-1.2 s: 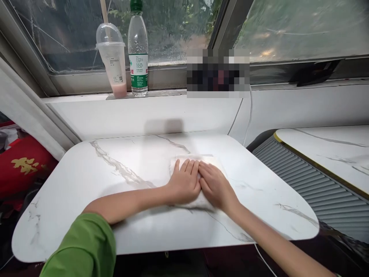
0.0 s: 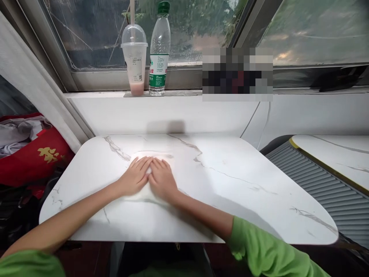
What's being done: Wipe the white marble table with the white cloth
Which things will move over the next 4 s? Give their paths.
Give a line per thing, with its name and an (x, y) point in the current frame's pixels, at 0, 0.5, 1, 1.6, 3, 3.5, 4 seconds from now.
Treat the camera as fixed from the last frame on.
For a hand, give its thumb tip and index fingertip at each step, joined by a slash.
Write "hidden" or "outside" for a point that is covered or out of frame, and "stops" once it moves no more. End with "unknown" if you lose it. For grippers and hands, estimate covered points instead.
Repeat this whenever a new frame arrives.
white cloth: (148, 179) (71, 208) (125, 146) (162, 203) (254, 182) (219, 150) (213, 217)
left hand: (149, 173)/(154, 160) (64, 208)/(70, 186) (122, 145)/(124, 137) (164, 200)/(166, 179) (262, 177)/(251, 160) (220, 144)/(216, 138) (218, 213)/(218, 193)
right hand: (151, 173)/(147, 163) (65, 206)/(66, 188) (125, 145)/(122, 139) (166, 200)/(155, 182) (259, 179)/(243, 164) (223, 146)/(219, 138) (214, 217)/(217, 189)

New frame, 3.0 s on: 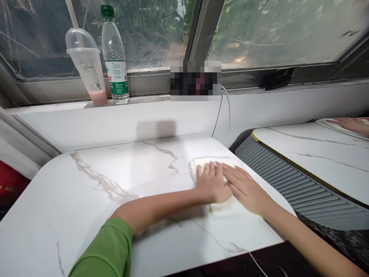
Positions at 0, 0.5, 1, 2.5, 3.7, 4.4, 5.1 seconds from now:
white cloth: (224, 186) (191, 155) (186, 240) (39, 255) (146, 184) (180, 206) (201, 158)
left hand: (229, 181)/(219, 163) (190, 150)/(187, 143) (189, 235)/(189, 208) (26, 260)/(32, 227) (147, 180)/(144, 164) (189, 204)/(181, 182) (201, 154)/(197, 144)
right hand: (228, 181)/(213, 167) (194, 151)/(191, 143) (188, 237)/(186, 206) (19, 258)/(11, 243) (149, 175)/(141, 166) (188, 199)/(175, 181) (204, 152)/(196, 145)

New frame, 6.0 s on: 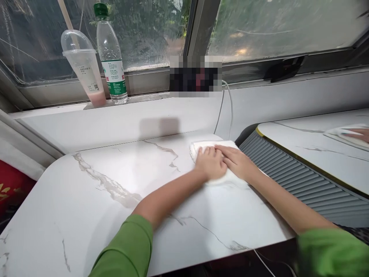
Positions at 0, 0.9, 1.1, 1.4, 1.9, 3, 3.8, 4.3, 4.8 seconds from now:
white cloth: (220, 162) (179, 199) (172, 174) (161, 153) (147, 216) (108, 210) (55, 187) (91, 195) (110, 211)
left hand: (223, 161)/(218, 148) (185, 202)/(184, 181) (175, 173)/(175, 158) (161, 150)/(164, 143) (149, 215)/(153, 194) (106, 208)/(114, 191) (50, 186)/(59, 175) (89, 195)/(95, 180) (112, 206)/(117, 186)
right hand: (223, 156)/(211, 146) (185, 194)/(176, 177) (175, 167)/(168, 157) (164, 147)/(159, 142) (152, 211)/(144, 189) (108, 208)/(108, 186) (51, 187)/(56, 172) (91, 193)/(89, 177) (113, 198)/(107, 188)

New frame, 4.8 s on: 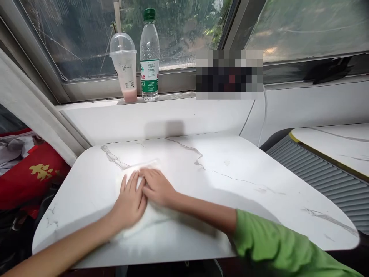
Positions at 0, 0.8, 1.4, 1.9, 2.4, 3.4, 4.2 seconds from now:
white cloth: (142, 198) (183, 196) (254, 180) (227, 156) (239, 230) (190, 202) (150, 155)
left hand: (144, 193)/(147, 176) (189, 192)/(185, 173) (269, 179)/(259, 161) (232, 155)/(230, 146) (254, 239)/(247, 207) (192, 199)/(197, 181) (148, 152)/(152, 145)
right hand: (145, 187)/(138, 177) (188, 185)/(176, 174) (262, 170)/(245, 160) (231, 150)/(223, 143) (243, 222)/(231, 194) (194, 194)/(183, 179) (153, 152)/(149, 143)

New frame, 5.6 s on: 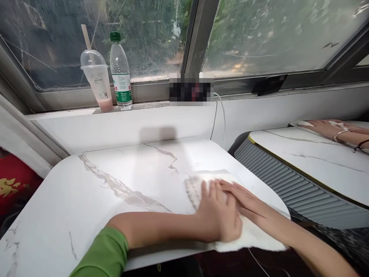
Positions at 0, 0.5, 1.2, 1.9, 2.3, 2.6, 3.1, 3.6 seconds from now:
white cloth: (228, 211) (216, 170) (194, 177) (125, 174) (117, 181) (67, 226) (76, 175) (106, 202)
left hand: (242, 216)/(231, 191) (223, 169)/(218, 157) (198, 177)/(200, 165) (122, 171)/(128, 161) (116, 178)/(123, 170) (66, 222)/(78, 201) (76, 172)/(82, 165) (106, 201)/(110, 185)
right hand: (234, 204)/(218, 186) (221, 164)/(209, 155) (199, 173)/(193, 161) (127, 169)/(124, 159) (119, 178)/(119, 166) (65, 222)/(73, 197) (78, 172)/(79, 162) (109, 197)/(104, 185)

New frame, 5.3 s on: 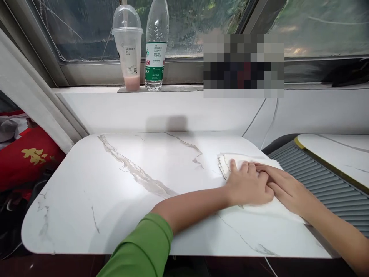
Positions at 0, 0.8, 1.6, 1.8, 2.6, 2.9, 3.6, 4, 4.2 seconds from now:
white cloth: (258, 185) (225, 169) (183, 158) (179, 144) (177, 192) (172, 171) (162, 155) (108, 195) (63, 203)
left hand: (270, 186)/(263, 174) (229, 169)/(228, 158) (187, 156)/(189, 147) (180, 141)/(183, 136) (180, 189)/(185, 174) (174, 167)/(178, 156) (162, 152)/(167, 145) (107, 193)/(117, 176) (58, 204)/(67, 185)
right hand: (266, 177)/(250, 162) (231, 166)/(221, 155) (188, 152)/(181, 146) (182, 139)/(177, 136) (183, 186)/(173, 173) (177, 164)/(169, 157) (165, 150)/(160, 145) (109, 191)/(108, 174) (59, 200)/(59, 186)

